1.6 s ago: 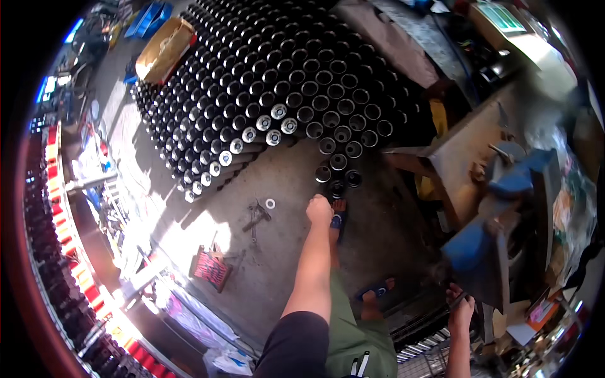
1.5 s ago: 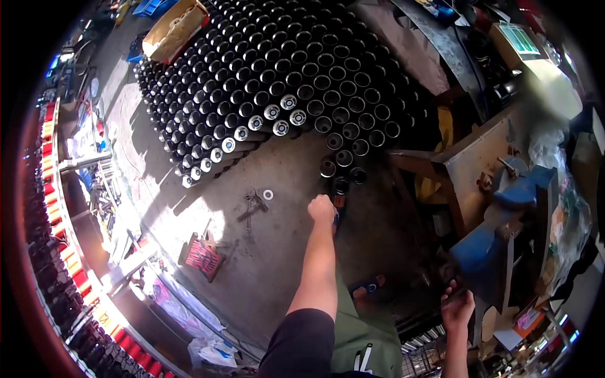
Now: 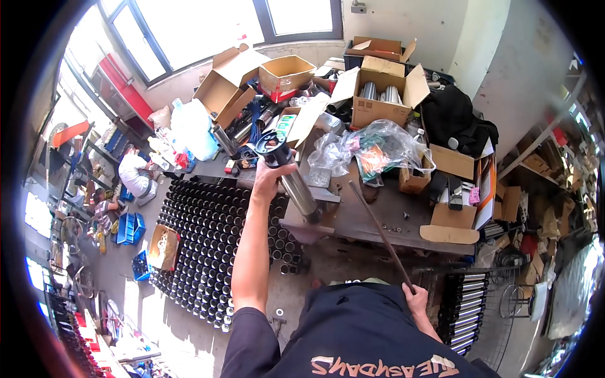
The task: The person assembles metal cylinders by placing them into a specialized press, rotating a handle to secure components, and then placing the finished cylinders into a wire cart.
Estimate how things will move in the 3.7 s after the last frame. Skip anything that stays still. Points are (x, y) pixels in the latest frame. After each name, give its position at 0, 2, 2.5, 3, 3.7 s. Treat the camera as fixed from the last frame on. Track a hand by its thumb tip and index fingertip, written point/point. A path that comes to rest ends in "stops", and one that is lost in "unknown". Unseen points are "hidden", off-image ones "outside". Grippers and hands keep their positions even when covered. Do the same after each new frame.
steel cylinder with black end caps: (294, 183) (297, 191) (297, 191) (297, 191) (317, 185)
long dark metal rod: (382, 234) (388, 249) (387, 249) (387, 245) (381, 214)
right hand: (404, 284)/(410, 293) (408, 284)/(413, 289) (407, 284)/(411, 288) (409, 288)/(415, 297) (423, 270)/(430, 275)

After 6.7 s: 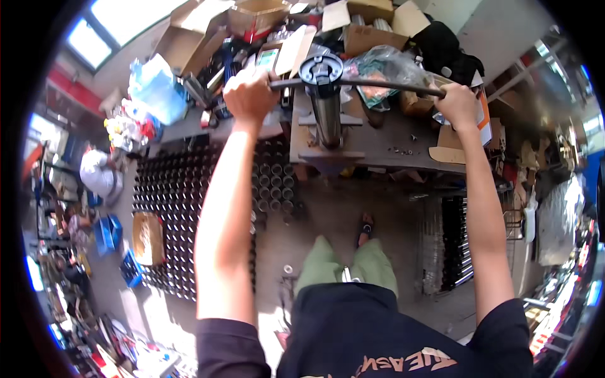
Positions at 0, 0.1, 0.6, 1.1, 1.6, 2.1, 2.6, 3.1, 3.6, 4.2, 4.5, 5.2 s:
steel cylinder with black end caps: (326, 110) (326, 110) (326, 110) (312, 110) (307, 127) (358, 170) (353, 170) (357, 168) (354, 163) (352, 159) (354, 157) (339, 152)
long dark metal rod: (357, 83) (356, 82) (368, 98) (501, 116) (536, 117) (444, 146) (419, 157) (418, 160) (415, 159) (415, 159) (418, 159) (461, 115)
left hand: (274, 77)/(267, 80) (273, 70)/(263, 80) (270, 58)/(259, 67) (330, 142)/(342, 119) (296, 151)/(280, 118) (331, 170)/(374, 173) (324, 159)/(367, 162) (332, 158)/(373, 160) (330, 153)/(371, 154) (326, 143)/(366, 149) (330, 146)/(370, 150) (320, 131)/(338, 130)
right hand: (434, 88)/(442, 92) (432, 90)/(440, 94) (437, 130)/(444, 128) (439, 133)/(444, 126) (463, 189)/(466, 195) (420, 205)/(423, 213) (412, 205)/(414, 213) (412, 208)/(413, 214) (408, 210)/(410, 216) (407, 210)/(409, 215) (408, 208)/(411, 214) (437, 194)/(443, 205)

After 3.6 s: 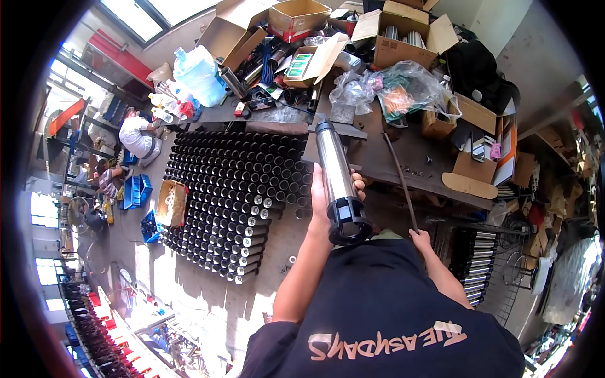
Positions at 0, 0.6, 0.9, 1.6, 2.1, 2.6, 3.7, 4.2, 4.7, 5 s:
steel cylinder with black end caps: (336, 175) (336, 171) (338, 169) (332, 162) (320, 121) (320, 122) (330, 128) (300, 160) (303, 167) (298, 172)
long dark metal rod: (402, 181) (402, 182) (403, 182) (407, 163) (394, 100) (359, 93) (385, 161) stops
left hand: (315, 163)/(353, 169) (314, 153)/(350, 164) (317, 156)/(353, 166) (316, 141)/(335, 142) (314, 107)/(327, 114) (308, 118)/(323, 118) (304, 137)/(348, 126) (269, 163)/(310, 139) (280, 166)/(311, 156) (276, 169)/(299, 165)
right hand: (409, 230)/(411, 237) (409, 230)/(411, 236) (410, 228)/(412, 235) (431, 221)/(437, 234) (461, 112)/(472, 115) (426, 102)/(433, 102) (393, 203)/(395, 212) (394, 192)/(389, 197) (406, 216)/(407, 220) (412, 235)/(413, 240)

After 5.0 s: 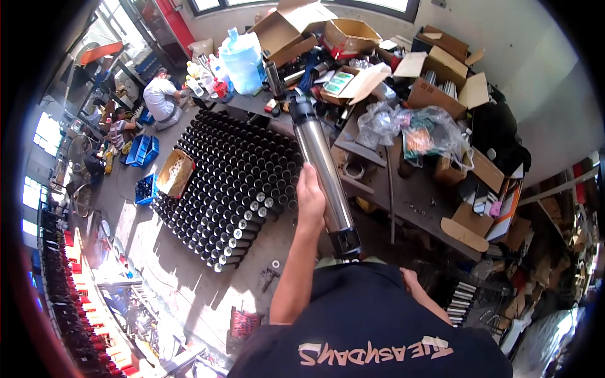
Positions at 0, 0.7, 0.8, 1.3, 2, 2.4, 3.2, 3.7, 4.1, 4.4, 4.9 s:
steel cylinder with black end caps: (322, 175) (326, 156) (323, 158) (326, 182) (418, 344) (428, 356) hidden hidden hidden hidden hidden
long dark metal rod: (391, 193) (391, 193) (391, 193) (391, 193) (391, 193) (391, 193) (391, 193) (399, 210) (405, 224) (407, 220) (417, 224)
steel cylinder with black end caps: hidden hidden hidden hidden hidden hidden hidden (310, 226) (289, 265) (294, 193) (358, 132)
left hand: (304, 165)/(325, 168) (304, 146)/(326, 148) (302, 145)/(327, 149) (328, 162)/(337, 166) (407, 286)/(402, 283) (376, 311)/(371, 306) (322, 266)/(315, 264) (318, 230)/(312, 233) (287, 284)/(281, 275) (314, 203)/(300, 178) (364, 102)/(353, 97)
right hand: (400, 268)/(399, 273) (392, 259)/(391, 262) (392, 261)/(391, 263) (374, 240)/(362, 236) (410, 338)/(404, 338) (412, 356)/(413, 363) (418, 303)/(419, 303) (416, 247)/(416, 251) (409, 271)/(407, 276) (410, 267)/(412, 277) (419, 275)/(421, 283)

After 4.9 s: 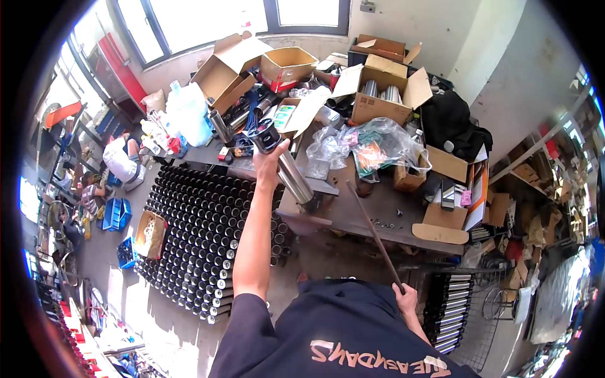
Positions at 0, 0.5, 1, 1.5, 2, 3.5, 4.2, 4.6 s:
long dark metal rod: (376, 238) (371, 223) (373, 190) (328, 150) (277, 197) (269, 175) (237, 158) (284, 150)
steel cylinder with black end caps: (289, 172) (289, 171) (296, 176) (302, 173) (289, 181) stops
left hand: (287, 142)/(278, 140) (303, 158)/(281, 162) (304, 183)/(308, 159) (309, 188)/(311, 162) (230, 260)/(222, 255) (287, 97)/(290, 92) (227, 232)/(235, 242) (245, 182)/(240, 188)
right hand: (394, 284)/(399, 291) (394, 279)/(399, 287) (426, 235)/(432, 238) (390, 138)/(402, 135) (282, 273)/(286, 282) (254, 248)/(254, 272) (311, 144)/(314, 125) (333, 94)/(333, 87)

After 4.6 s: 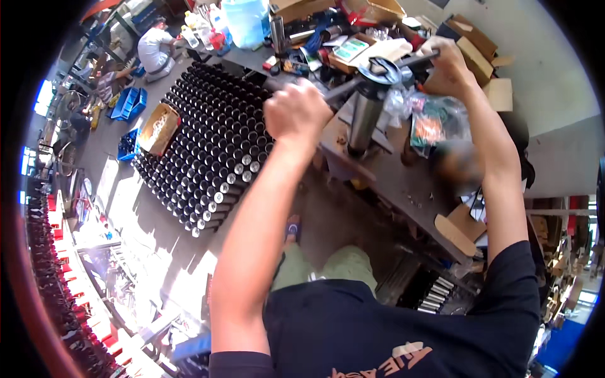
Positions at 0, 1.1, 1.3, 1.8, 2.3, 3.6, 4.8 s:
long dark metal rod: (364, 79) (396, 101) (395, 113) (467, 142) (431, 208) (419, 176) (419, 176)
steel cylinder with black end caps: (367, 113) (367, 113) (367, 113) (354, 106) (466, 106) (437, 131) (428, 105)
left hand: (311, 93)/(300, 99) (334, 52)/(326, 54) (345, 47)/(335, 39) (345, 93)/(356, 106) (380, 114)/(411, 126) (385, 113)/(406, 140) (366, 93)/(399, 122)
right hand: (426, 52)/(427, 46) (475, 169)/(479, 166) (449, 190)/(455, 198) (469, 213)/(472, 221) (389, 260)/(388, 267) (381, 245)/(378, 251) (373, 251)/(375, 256)

